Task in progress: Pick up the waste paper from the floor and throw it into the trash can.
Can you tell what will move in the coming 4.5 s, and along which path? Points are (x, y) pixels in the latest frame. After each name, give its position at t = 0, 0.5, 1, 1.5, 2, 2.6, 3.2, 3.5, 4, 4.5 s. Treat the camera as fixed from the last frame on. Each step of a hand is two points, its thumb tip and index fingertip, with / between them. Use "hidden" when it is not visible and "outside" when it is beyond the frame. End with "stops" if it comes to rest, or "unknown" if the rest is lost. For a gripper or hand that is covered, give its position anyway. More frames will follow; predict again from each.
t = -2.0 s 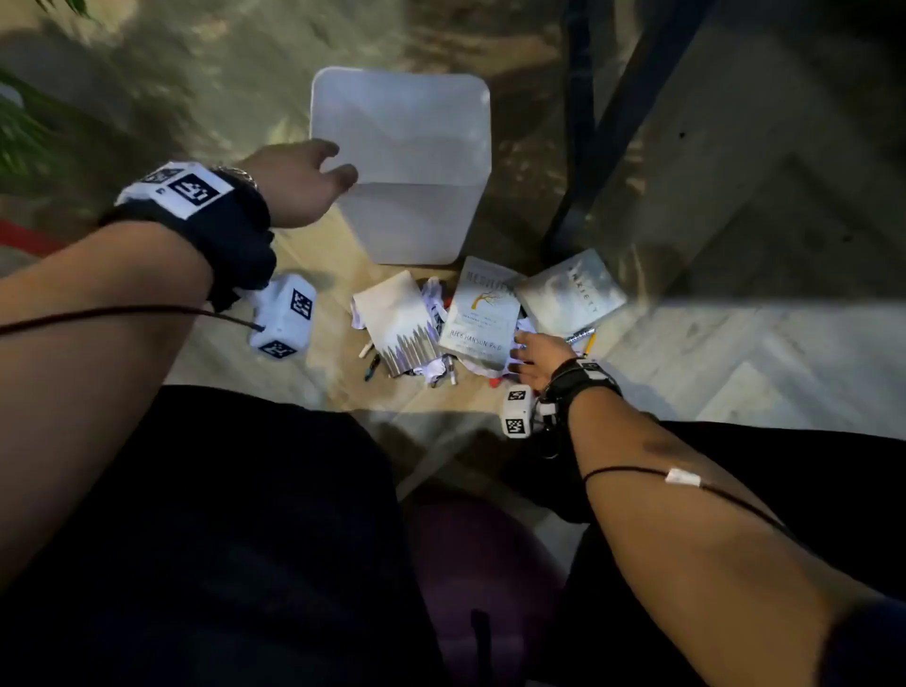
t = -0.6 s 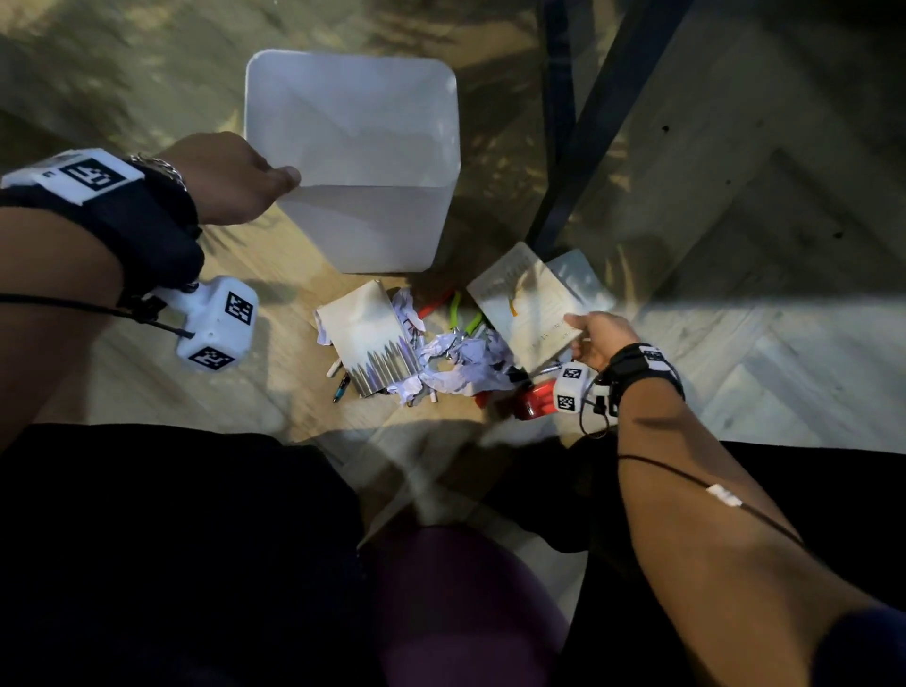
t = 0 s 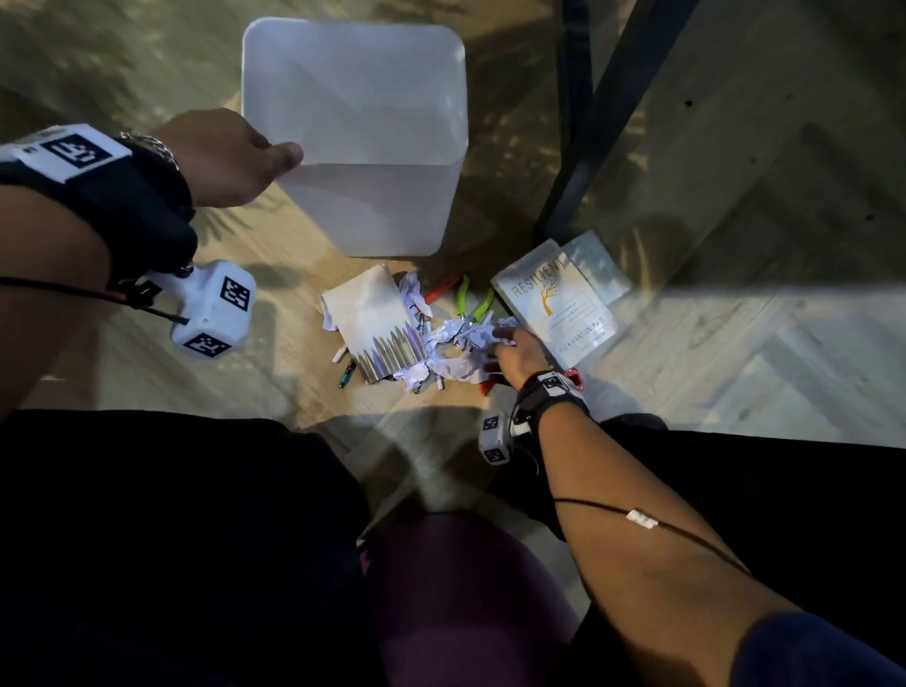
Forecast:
crumpled white paper: (478, 334) (487, 341) (510, 90) hidden hidden hidden hidden hidden hidden hidden
crumpled white paper: (460, 367) (460, 367) (460, 367) (460, 367) (464, 355) (481, 100) hidden hidden hidden hidden
crumpled white paper: (413, 375) (413, 375) (413, 375) (413, 375) (413, 375) (413, 375) (413, 375) (413, 375) (420, 369) (455, 123)
left hand: (297, 143)/(262, 180) (299, 144)/(254, 186) (300, 145)/(261, 189) (300, 145)/(256, 187) (297, 141)/(245, 57) (294, 137)/(237, 49) (307, 144)/(251, 52) (303, 138)/(243, 49) (269, 167)/(241, 55) (266, 156)/(238, 48)
right hand: (491, 338)/(489, 336) (485, 349)/(487, 338) (502, 88)/(523, 76) (469, 197)/(494, 178) (469, 363)/(474, 347) (511, 118)/(508, 104) (459, 206)/(445, 190) (480, 233)/(479, 219) (437, 354)/(438, 334) (469, 153)/(539, 96)

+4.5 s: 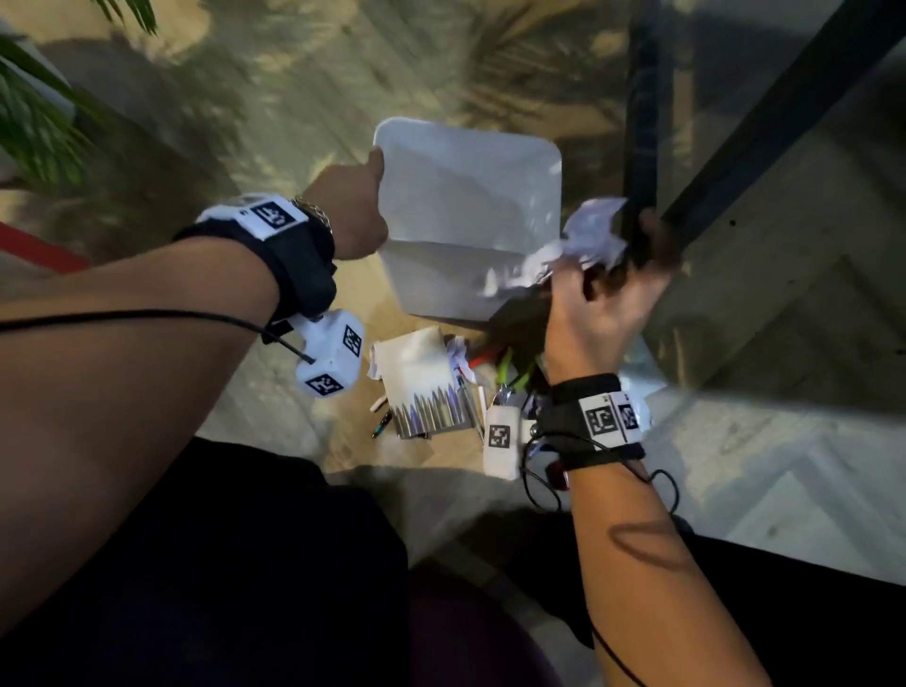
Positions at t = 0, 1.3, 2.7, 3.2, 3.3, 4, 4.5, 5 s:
white book with pens pictured on its cover: (425, 382) (418, 386) (406, 455) stops
crumpled white paper: (460, 356) (460, 356) (448, 354) (512, 205) (530, 137) hidden hidden hidden
small crumpled white paper: (374, 364) (374, 364) (374, 364) (374, 364) (374, 364) (374, 364) (375, 358) (443, 284)
left hand: (374, 228)/(371, 140) (372, 218)/(369, 142) (376, 213)/(367, 141) (375, 219)/(368, 138) (373, 220)/(368, 141) (362, 209)/(376, 166) (367, 207)/(376, 182) (366, 220)/(367, 153)
right hand: (567, 261)/(637, 225) (461, 416)/(461, 402) (416, 395)/(423, 386) (498, 268)/(525, 240) (505, 205)/(536, 175) (389, 379)/(388, 371) (381, 377)/(378, 368) (437, 304)/(451, 306)

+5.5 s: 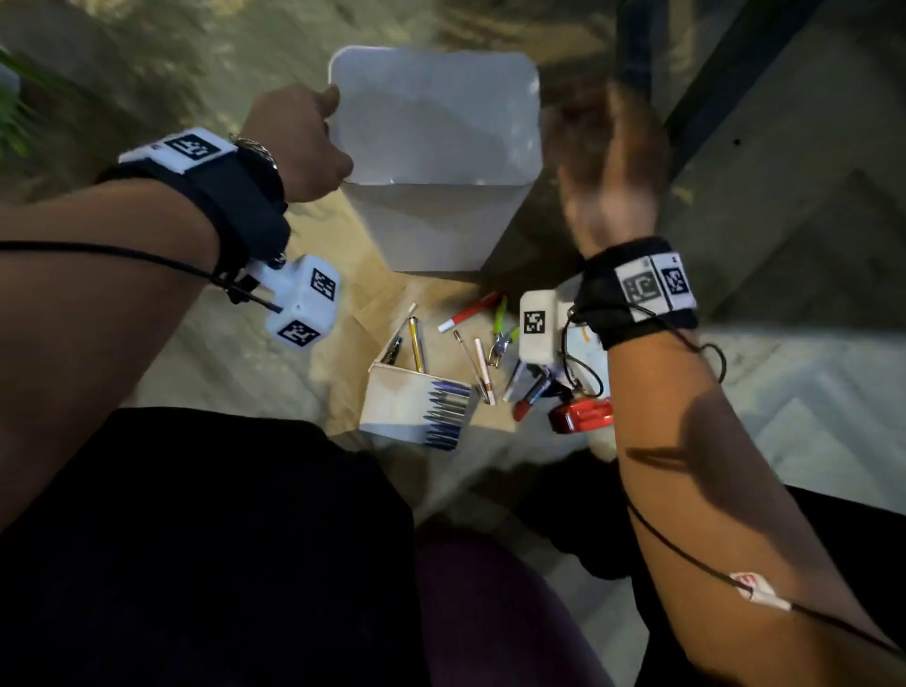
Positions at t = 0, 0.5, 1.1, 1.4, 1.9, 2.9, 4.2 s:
white Resilient book: (592, 329) (593, 327) (568, 321) (436, 371) (414, 380) stops
pale Anxiety book: (626, 298) (626, 298) (626, 298) (626, 298) (626, 298) (607, 303) (415, 350)
crumpled white paper: (549, 357) (549, 357) (549, 357) (549, 357) (549, 357) (549, 357) (562, 328)
left hand: (334, 166)/(325, 85) (357, 178)/(324, 92) (330, 163)/(326, 84) (329, 162)/(327, 85) (351, 175)/(330, 111) (329, 162)/(324, 76) (341, 169)/(323, 89)
right hand: (557, 111)/(565, 118) (609, 354)/(625, 362) (607, 354)/(598, 351) (476, 383)/(478, 382) (576, 367)/(584, 363) (604, 330)/(597, 343) (576, 330)/(581, 326)

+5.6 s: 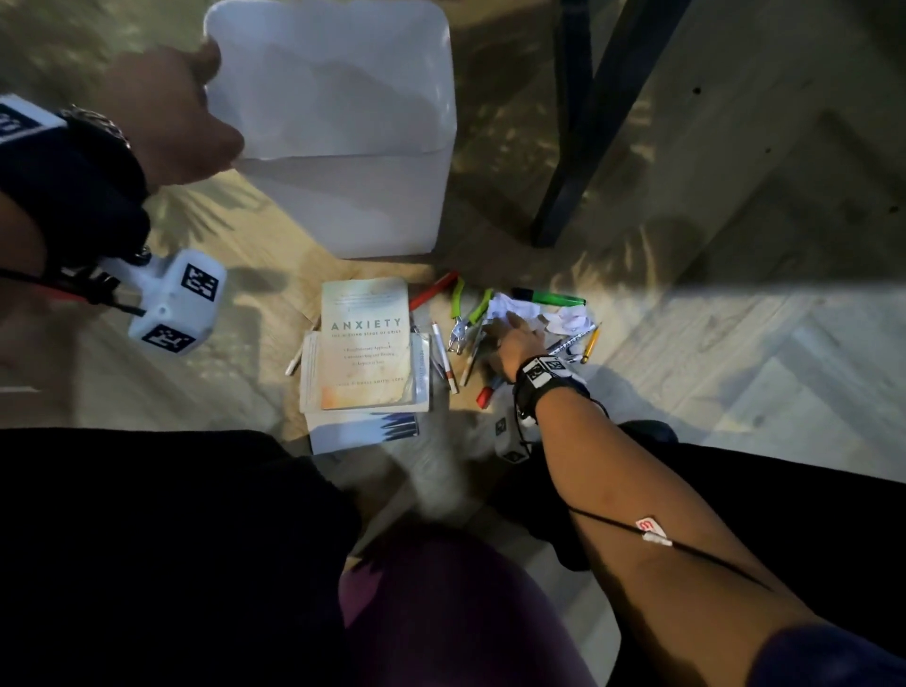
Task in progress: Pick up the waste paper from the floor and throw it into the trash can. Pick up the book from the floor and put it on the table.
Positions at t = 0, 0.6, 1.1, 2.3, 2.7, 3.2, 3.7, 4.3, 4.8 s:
crumpled white paper: (507, 310) (467, 136) hidden hidden hidden hidden hidden hidden hidden
crumpled white paper: (569, 322) (569, 322) hidden (527, 273) outside hidden hidden hidden hidden
left hand: (235, 155)/(208, 57) (218, 137)/(196, 32) (223, 138)/(218, 81) (224, 142)/(203, 58) (228, 141)/(209, 41) (227, 146)/(203, 34) (211, 117)/(216, 108) (320, 350)/(309, 362) (363, 393)/(349, 393)
right hand: (497, 355)/(493, 332) (464, 180)/(482, 142) (456, 125)/(465, 99) (534, 278)/(536, 277) outside (572, 221)/(567, 219) (555, 365)/(541, 368) (416, 358)/(414, 365) (393, 364)/(414, 359)

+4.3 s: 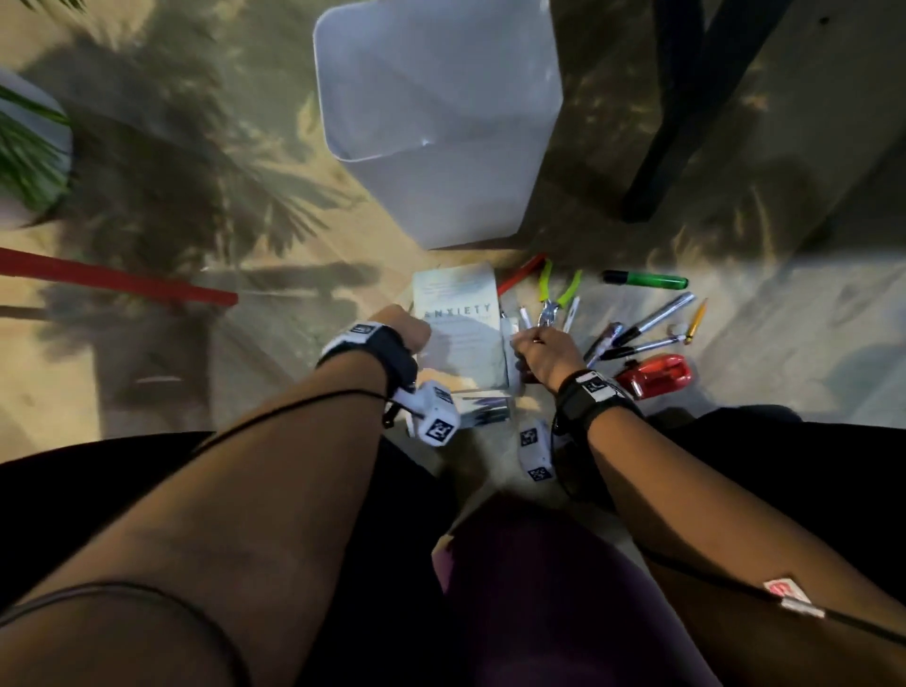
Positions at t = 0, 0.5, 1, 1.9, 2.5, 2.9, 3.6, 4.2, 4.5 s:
pale Anxiety book: (460, 324) (470, 327) (525, 291) hidden hidden hidden hidden hidden hidden
left hand: (416, 336)/(406, 348) (459, 377)/(445, 377) (509, 343)/(479, 329) unknown
right hand: (509, 341)/(506, 348) (485, 348)/(504, 343) (550, 323)/(558, 330) unknown

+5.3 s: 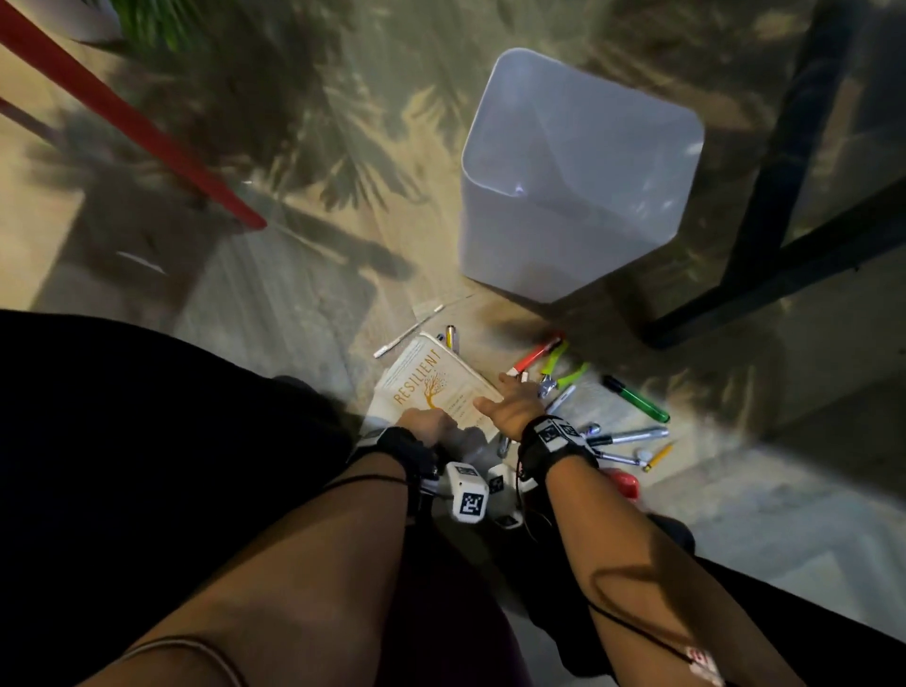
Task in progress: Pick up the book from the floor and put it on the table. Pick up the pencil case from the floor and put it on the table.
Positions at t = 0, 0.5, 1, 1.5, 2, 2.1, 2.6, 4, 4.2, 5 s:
white Resilient book: (439, 392) (481, 393) (721, 558) hidden hidden hidden hidden hidden hidden hidden
white book with pens pictured on its cover: (415, 441) (415, 441) (415, 441) (415, 441) (415, 441) (415, 441) (415, 441) (415, 441) (415, 441) (426, 417)
left hand: (455, 431)/(448, 433) (470, 425)/(459, 423) (646, 554)/(626, 457) unknown
right hand: (475, 401)/(494, 381) (507, 425)/(505, 419) (690, 533)/(667, 418) unknown

